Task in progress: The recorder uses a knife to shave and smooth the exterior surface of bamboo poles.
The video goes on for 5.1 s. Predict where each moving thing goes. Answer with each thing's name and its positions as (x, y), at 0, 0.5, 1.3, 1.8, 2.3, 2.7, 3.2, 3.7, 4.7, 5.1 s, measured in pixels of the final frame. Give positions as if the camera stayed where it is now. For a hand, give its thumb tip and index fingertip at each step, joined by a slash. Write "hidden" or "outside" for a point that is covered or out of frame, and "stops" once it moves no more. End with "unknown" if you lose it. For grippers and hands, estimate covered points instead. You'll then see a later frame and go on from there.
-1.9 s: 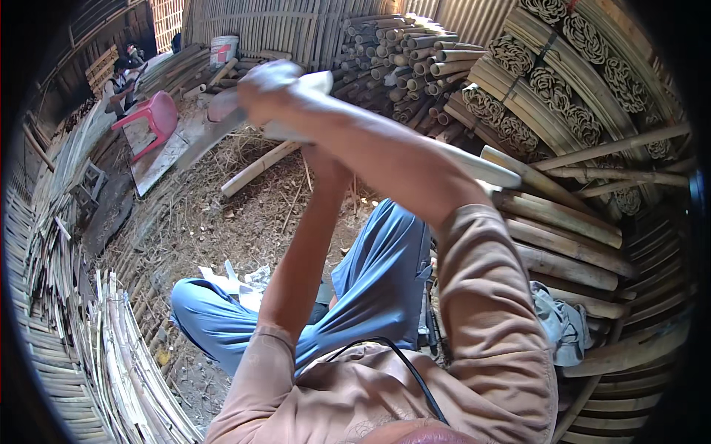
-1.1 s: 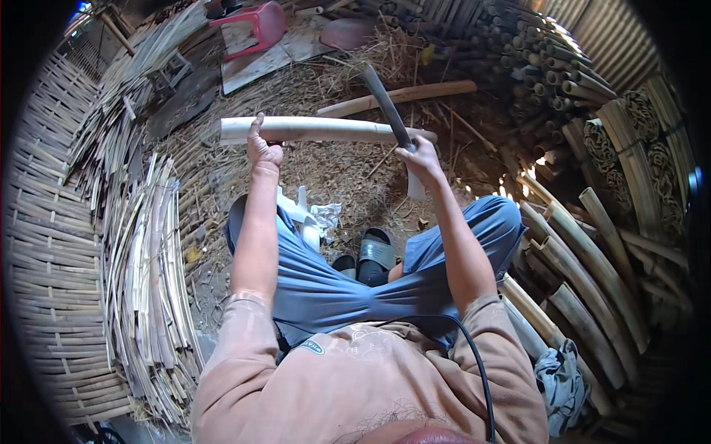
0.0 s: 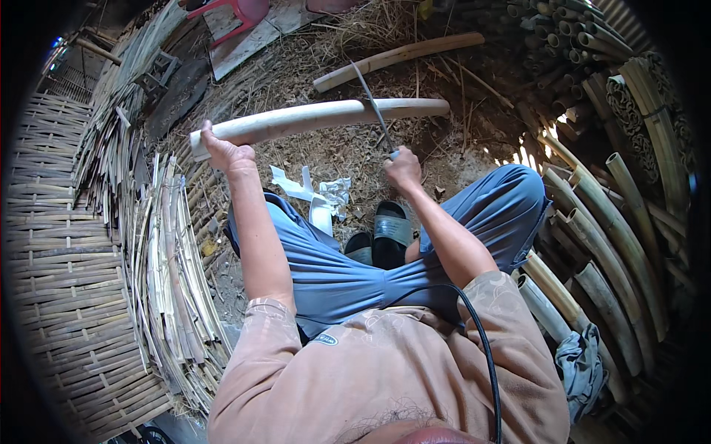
long machete knife: (377, 112) (405, 116) (400, 114) (399, 113) (384, 107) (407, 114) (385, 108) (376, 106) (376, 123) (388, 125)
left hand: (206, 121)/(207, 130) (206, 121)/(209, 136) (206, 121)/(210, 125) (209, 123)/(217, 119) (210, 126)/(221, 114) (212, 131)/(221, 112) (213, 140)/(217, 113) (217, 144)/(212, 113) (218, 153)/(210, 112) (219, 154)/(212, 111)
right hand: (388, 160)/(394, 156) (398, 157)/(407, 156) (394, 157)/(400, 155) (399, 160)/(404, 159) (396, 159)/(399, 158) (406, 157)/(408, 158) (394, 159)/(399, 157) stops

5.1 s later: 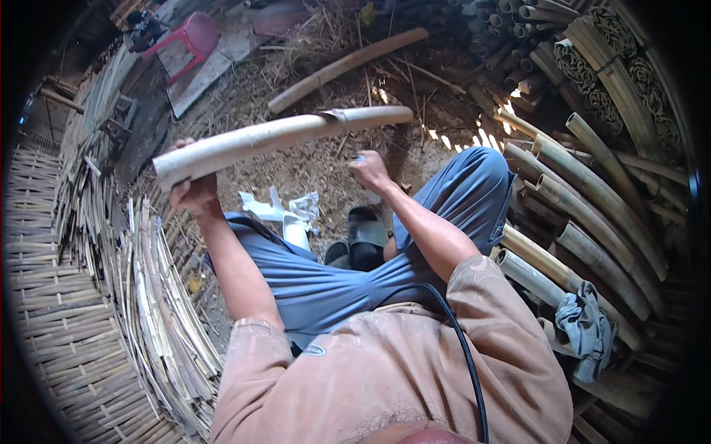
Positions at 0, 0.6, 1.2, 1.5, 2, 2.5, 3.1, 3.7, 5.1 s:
long machete knife: (343, 133) (322, 125) (338, 118) (324, 123) (342, 117) (368, 117) (336, 115) (311, 122) hidden
left hand: (187, 187)/(174, 147) (184, 192)/(173, 151) (183, 191)/(169, 149) (185, 196)/(171, 153) (188, 199)/(173, 156) (187, 200)/(170, 156) (193, 203)/(174, 160) (191, 201)/(172, 157) (219, 173)/(203, 176)
right hand: (354, 167)/(356, 168) (352, 169)/(350, 166) (354, 164)/(353, 165) (350, 169)/(349, 165) (355, 165)/(354, 163) (370, 161)/(370, 162) (354, 164)/(355, 162) (344, 172)/(342, 167) (256, 247)/(256, 247)

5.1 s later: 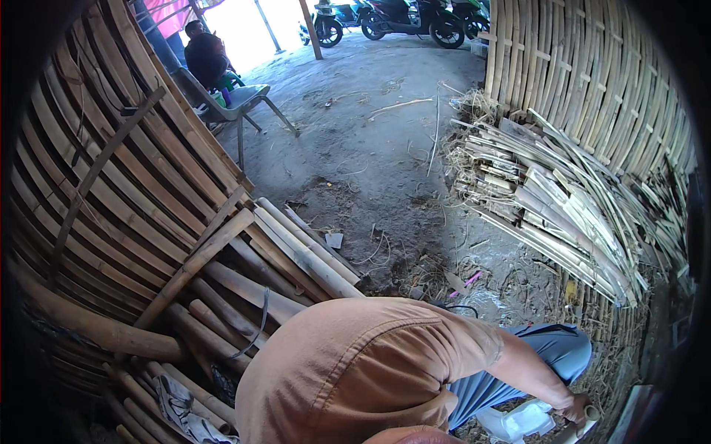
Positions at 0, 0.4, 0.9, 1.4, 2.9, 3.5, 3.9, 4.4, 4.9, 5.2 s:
pale bamboo pole with brown node end: (571, 433) outside outside outside outside outside outside outside stops
left hand: (577, 438)/(591, 422) (595, 419)/(594, 421) (604, 409)/(606, 397) (611, 396)/(612, 394) (609, 393)/(613, 392) (609, 392)/(615, 392) (614, 386)/(623, 389) (623, 373)/(626, 369) stops
right hand: (535, 391)/(534, 389) outside outside outside outside outside outside outside outside outside

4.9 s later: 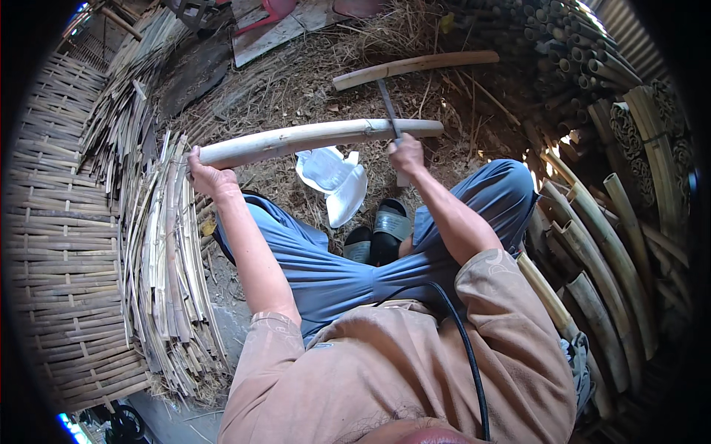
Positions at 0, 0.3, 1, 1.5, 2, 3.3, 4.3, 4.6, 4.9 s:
long machete knife: (391, 114) (365, 118) (365, 119) (388, 121) (372, 121) (379, 116) (352, 118) (383, 119) (389, 117)
left hand: (194, 148)/(195, 149) (194, 152)/(196, 153) (195, 151)/(197, 154) (196, 150)/(198, 154) (204, 152)/(200, 150) (209, 155)/(201, 142) (211, 159)/(204, 140) (210, 161)/(204, 139) (206, 169)/(198, 144)
right hand: (391, 145)/(399, 145) (386, 155)/(389, 150) (386, 158)/(388, 153) (397, 156)/(400, 152) (395, 153)/(397, 149) (400, 149)/(400, 144) (391, 153)/(392, 146) (399, 153)/(399, 144) (406, 152)/(409, 146)

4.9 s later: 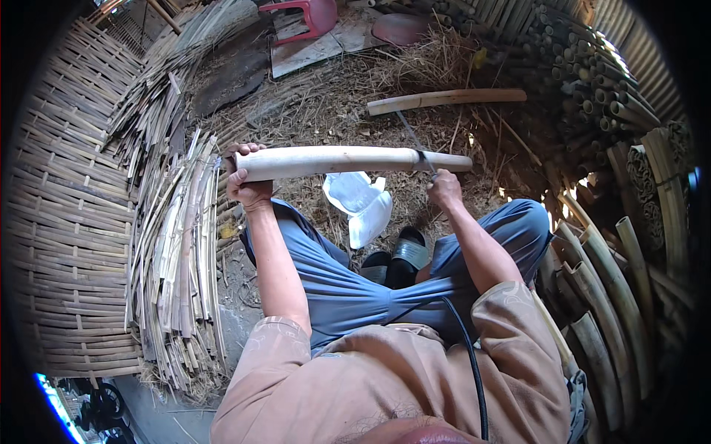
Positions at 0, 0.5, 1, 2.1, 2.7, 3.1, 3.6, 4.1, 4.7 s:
long machete knife: (419, 148) (420, 147) (406, 141) (418, 147) (384, 150) (387, 149) (419, 150) (404, 144) (399, 149)
left hand: (241, 175)/(236, 149) (242, 184)/(235, 148) (242, 177)/(235, 142) (241, 159)/(241, 146) (244, 156)/(242, 150) (247, 167)/(235, 150) (248, 170)/(238, 149) (248, 172)/(237, 149) (249, 181)/(237, 147)
right hand: (431, 184)/(435, 178) (433, 182)/(436, 179) (428, 181)/(431, 176) (423, 185)/(429, 182) (411, 192)/(416, 188) (417, 189)/(418, 185) (422, 186)/(427, 183) (422, 183)/(424, 180) (423, 183)/(422, 175)

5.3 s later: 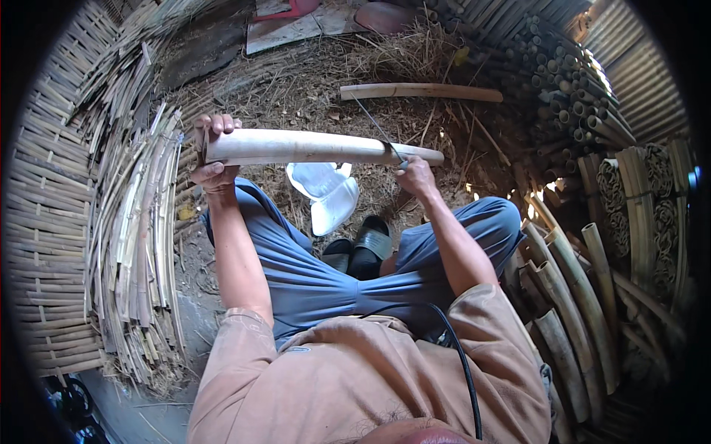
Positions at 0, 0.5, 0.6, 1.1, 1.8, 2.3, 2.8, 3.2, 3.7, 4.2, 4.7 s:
long machete knife: (384, 137) (361, 138) (386, 136) (406, 144) (348, 124) (365, 117) (378, 129) (358, 132) (349, 133) (343, 134) (375, 139)
pale bamboo pole with brown node end: (322, 148) (325, 151) (327, 150) (327, 144) (306, 137) (287, 147) (305, 143) (310, 141) (315, 140) stops
left hand: (219, 169)/(207, 119) (216, 176)/(206, 126) (216, 176)/(206, 123) (206, 127)/(208, 124) (208, 146)/(211, 125) (227, 136)/(211, 118) (228, 134)/(220, 118) (203, 149)/(202, 130) (195, 157)/(192, 131) (194, 155)/(196, 134) (196, 152)/(197, 133)
right hand: (401, 171)/(402, 164) (395, 173)/(395, 167) (399, 174)/(402, 167) (404, 172)/(412, 174) (378, 173)/(380, 166) (390, 157)/(394, 152) (386, 162)/(384, 151) (376, 175)/(382, 171) (370, 176)/(375, 171) (369, 175)/(375, 170) (381, 174)/(388, 173)

